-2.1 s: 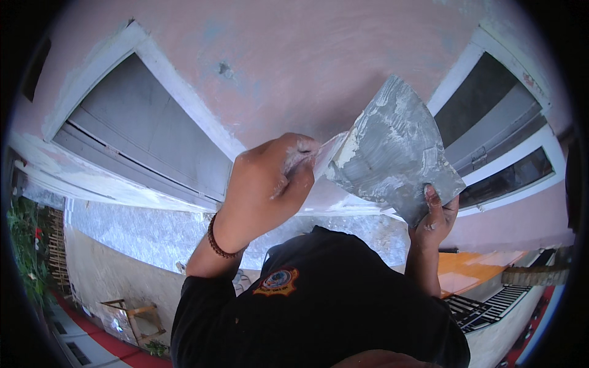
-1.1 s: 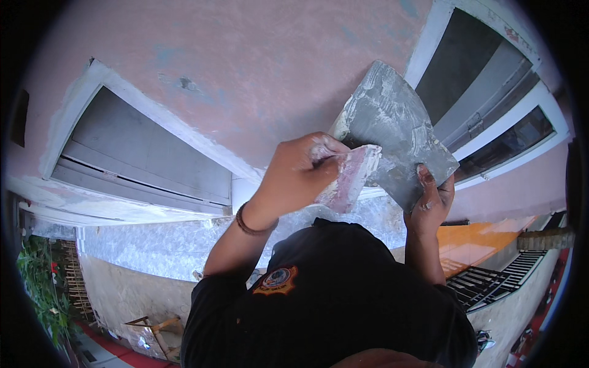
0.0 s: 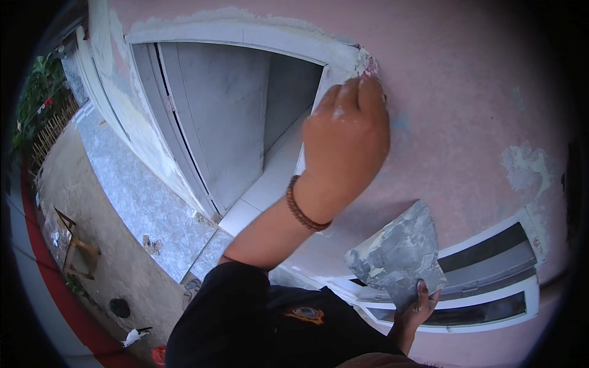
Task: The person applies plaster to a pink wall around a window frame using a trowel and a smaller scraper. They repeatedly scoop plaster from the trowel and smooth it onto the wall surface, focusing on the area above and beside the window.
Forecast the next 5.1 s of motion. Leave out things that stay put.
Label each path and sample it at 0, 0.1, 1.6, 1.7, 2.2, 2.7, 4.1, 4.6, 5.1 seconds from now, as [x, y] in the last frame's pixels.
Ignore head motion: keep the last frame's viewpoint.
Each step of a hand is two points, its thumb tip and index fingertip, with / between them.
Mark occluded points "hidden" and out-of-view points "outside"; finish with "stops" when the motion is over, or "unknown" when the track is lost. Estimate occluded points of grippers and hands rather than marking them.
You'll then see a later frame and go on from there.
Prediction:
wide gray metal trowel: [401, 255] [401, 255] [400, 251] [399, 251] [398, 247] [391, 251] [399, 254] [397, 252] [426, 276]
small pink scraper: [366, 70] [368, 70] [320, 89] [320, 94] [336, 74] [367, 116] [327, 75] [371, 151] [459, 103]
left hand: [368, 100]/[366, 90] [375, 104]/[374, 94] [321, 81]/[323, 66] [305, 75]/[308, 67] [324, 83]/[324, 67] [338, 119]/[355, 105] [327, 107]/[355, 87] [340, 162]/[363, 152] [421, 120]/[450, 111]

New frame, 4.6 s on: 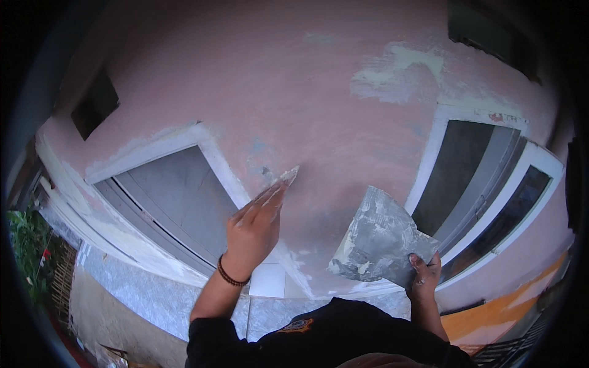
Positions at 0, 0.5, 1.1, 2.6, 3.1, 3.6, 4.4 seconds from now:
wide gray metal trowel: [380, 239] [426, 240] [420, 232] [429, 250] [366, 270] [373, 268] [371, 272]
small pink scraper: [283, 182] [302, 102] [299, 89] [354, 244] hidden hidden [409, 339]
left hand: [267, 205]/[275, 189] [283, 142]/[292, 119] [319, 111]/[327, 87] [347, 240]/[351, 237] [341, 275]/[350, 261] [346, 274]/[354, 269] [351, 260]/[357, 258]
right hand: [414, 256]/[418, 242] [449, 265]/[456, 249] [444, 255]/[450, 241] [448, 278]/[446, 267] [367, 299]/[369, 294] [365, 303]/[369, 301] [394, 350]/[416, 348]

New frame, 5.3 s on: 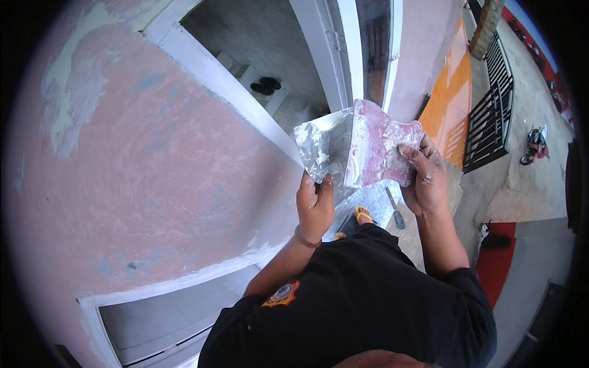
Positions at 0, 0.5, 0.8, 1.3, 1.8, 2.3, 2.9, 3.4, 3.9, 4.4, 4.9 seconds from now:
wide gray metal trowel: [327, 149] [348, 160] [352, 174] [352, 167] [339, 148] [330, 143] [328, 131] [270, 135] [268, 143] stops
small pink scraper: [379, 145] [425, 131] [410, 139] [427, 133] [404, 122] [389, 112] [378, 114] outside outside outside outside
left hand: [331, 179]/[322, 157] [326, 180]/[323, 159] [317, 183]/[326, 161] [321, 179]/[325, 158] [329, 176]/[325, 160] [324, 177]/[319, 154] [312, 176]/[312, 151] [262, 169]/[257, 163] [257, 175]/[253, 161] stops
right hand: [404, 146]/[405, 131] [436, 149]/[451, 146] [425, 150]/[443, 142] [443, 140]/[444, 132] [424, 129]/[422, 109] [413, 115]/[408, 98] [403, 113]/[395, 101] outside outside outside outside

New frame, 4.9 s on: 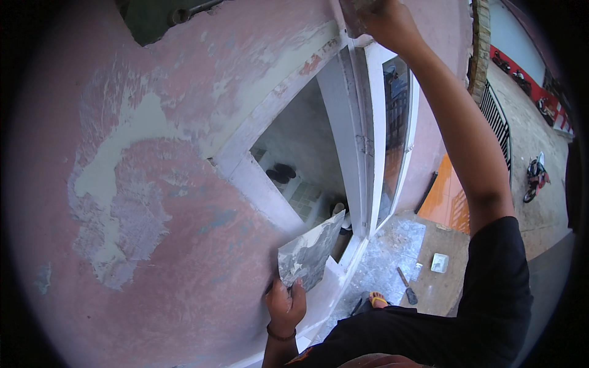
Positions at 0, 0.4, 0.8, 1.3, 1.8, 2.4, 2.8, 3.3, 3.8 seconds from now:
wide gray metal trowel: [308, 252] [309, 251] [309, 250] [308, 250] [306, 251] [339, 259] [312, 256] [284, 274] [352, 247]
small pink scraper: [357, 14] [339, 14] [312, 11] [350, 11] [269, 25] [389, 217] [413, 154] [376, 103] [402, 192]
left hand: [297, 282]/[292, 269] [298, 280]/[293, 272] [297, 280]/[291, 269] [297, 279]/[291, 267] [294, 279]/[289, 265] [307, 270]/[305, 252] [283, 276]/[276, 254] [268, 297]/[255, 276] [313, 265]/[311, 242]
right hand: [359, 8]/[368, 14] [346, 11]/[351, 17] [310, 23]/[323, 20] [355, 12]/[363, 18] [288, 46]/[296, 29] [409, 219]/[406, 210] [419, 171]/[414, 161] [400, 96]/[390, 90] [417, 188]/[417, 182]

